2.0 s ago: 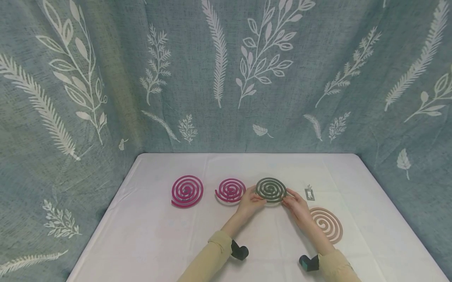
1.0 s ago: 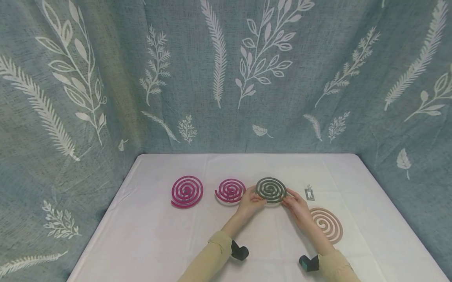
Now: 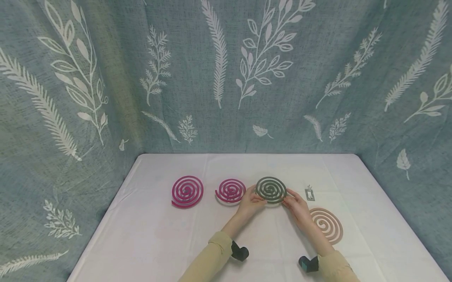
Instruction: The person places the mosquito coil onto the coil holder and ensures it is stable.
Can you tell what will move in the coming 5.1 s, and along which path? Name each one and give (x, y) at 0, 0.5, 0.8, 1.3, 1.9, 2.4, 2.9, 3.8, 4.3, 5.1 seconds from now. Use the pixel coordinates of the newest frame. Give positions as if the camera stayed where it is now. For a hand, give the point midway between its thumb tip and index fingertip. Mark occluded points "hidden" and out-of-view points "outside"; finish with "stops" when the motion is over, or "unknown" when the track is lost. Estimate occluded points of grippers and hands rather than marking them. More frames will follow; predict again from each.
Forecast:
left hand: (251, 191) (251, 192) (251, 192) (251, 192) (251, 193) (250, 193) (249, 196) (249, 196) (249, 195) (260, 194)

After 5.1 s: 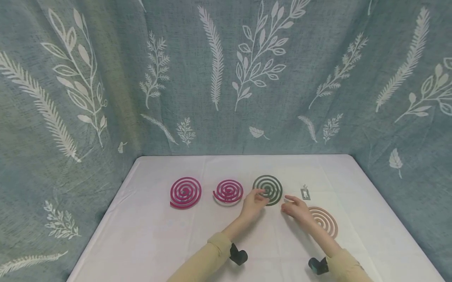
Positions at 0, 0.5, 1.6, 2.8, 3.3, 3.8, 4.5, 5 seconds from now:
tan mosquito coil: (321, 222) (321, 222) (321, 222) (317, 221) (315, 217) (311, 210) (308, 201) (306, 195)
left hand: (257, 193) (267, 193) (287, 222) (290, 221) (288, 214) (287, 207) (281, 198) (280, 196)
right hand: (274, 199) (284, 197) (316, 202) (316, 209) (315, 206) (314, 203) (310, 196) (311, 192)

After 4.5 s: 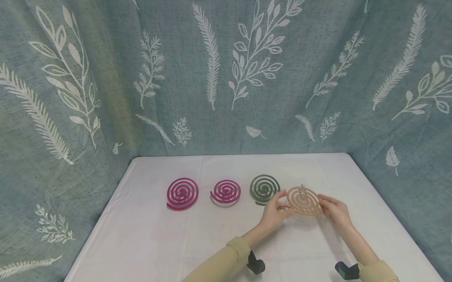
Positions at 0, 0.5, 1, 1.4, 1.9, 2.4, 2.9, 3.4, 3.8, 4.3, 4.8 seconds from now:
tan mosquito coil: (305, 201) (303, 195) (299, 190) (297, 185) (299, 183) (302, 184) stops
left hand: (279, 198) (277, 196) (275, 191) (274, 188) (276, 187) (279, 191) (282, 195) (283, 197) stops
right hand: (307, 196) (309, 191) (306, 190) (303, 189) (301, 189) (304, 190) stops

